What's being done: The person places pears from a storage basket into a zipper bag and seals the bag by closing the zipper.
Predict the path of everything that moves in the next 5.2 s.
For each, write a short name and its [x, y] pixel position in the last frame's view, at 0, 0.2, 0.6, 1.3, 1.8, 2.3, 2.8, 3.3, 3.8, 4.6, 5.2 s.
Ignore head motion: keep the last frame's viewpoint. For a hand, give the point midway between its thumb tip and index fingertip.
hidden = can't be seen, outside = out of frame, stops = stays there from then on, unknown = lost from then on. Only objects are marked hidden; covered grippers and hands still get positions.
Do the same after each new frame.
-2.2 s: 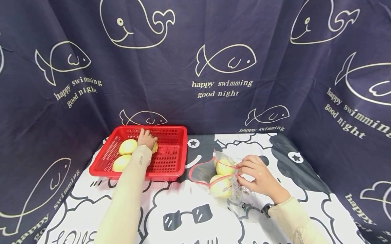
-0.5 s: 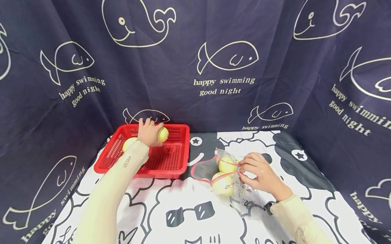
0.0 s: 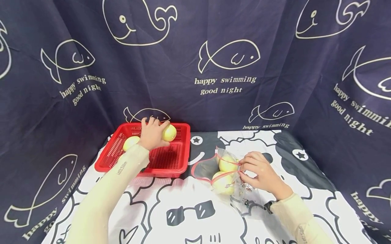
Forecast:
yellow pear: [169, 133] [171, 133] [180, 137] [193, 152] [204, 163] [209, 171] [214, 178] stops
left hand: [172, 134] [175, 134] [184, 138] [197, 152] [207, 164] [215, 173] [214, 169] [214, 169] [214, 168] [212, 160] [212, 153]

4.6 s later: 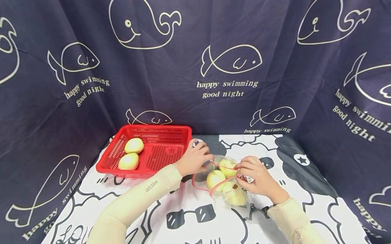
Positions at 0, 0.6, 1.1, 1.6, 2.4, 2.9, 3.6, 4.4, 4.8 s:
left hand: [213, 163] [214, 156] [215, 155] [212, 153] [182, 141] [164, 140] [147, 145] [133, 156] [133, 161]

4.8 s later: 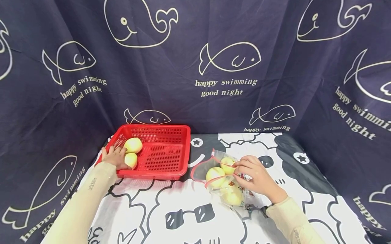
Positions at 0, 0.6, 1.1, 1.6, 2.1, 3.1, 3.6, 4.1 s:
yellow pear: [128, 161] [129, 160] [129, 160] [130, 156] [133, 150] [144, 145] [156, 148] [170, 153]
left hand: [131, 161] [133, 163] [133, 162] [133, 158] [135, 151] [146, 148] [159, 149] [173, 154]

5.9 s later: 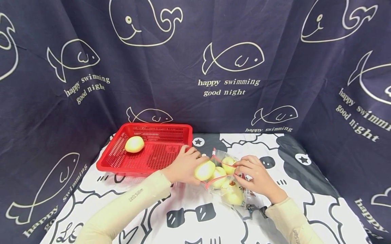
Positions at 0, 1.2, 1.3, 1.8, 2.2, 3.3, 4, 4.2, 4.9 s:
yellow pear: [205, 170] [208, 170] [209, 171] [214, 174] [216, 174] [219, 172] [222, 174] [222, 174] [225, 174]
left hand: [208, 171] [211, 173] [212, 173] [220, 175] [222, 175] [222, 173] stops

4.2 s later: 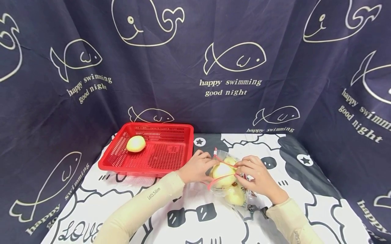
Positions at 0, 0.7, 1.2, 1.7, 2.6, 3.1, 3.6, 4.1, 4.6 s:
left hand: [221, 173] [222, 172] [223, 170] [220, 169] [203, 157] [188, 148] [177, 144] [166, 141] [156, 140]

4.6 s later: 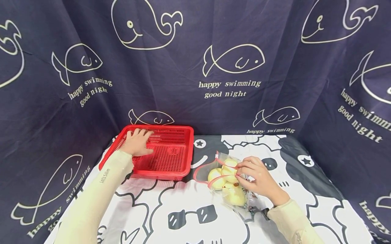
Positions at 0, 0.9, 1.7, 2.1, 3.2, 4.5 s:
left hand: [156, 142] [143, 144] [139, 145] [137, 147] [135, 148] [140, 147]

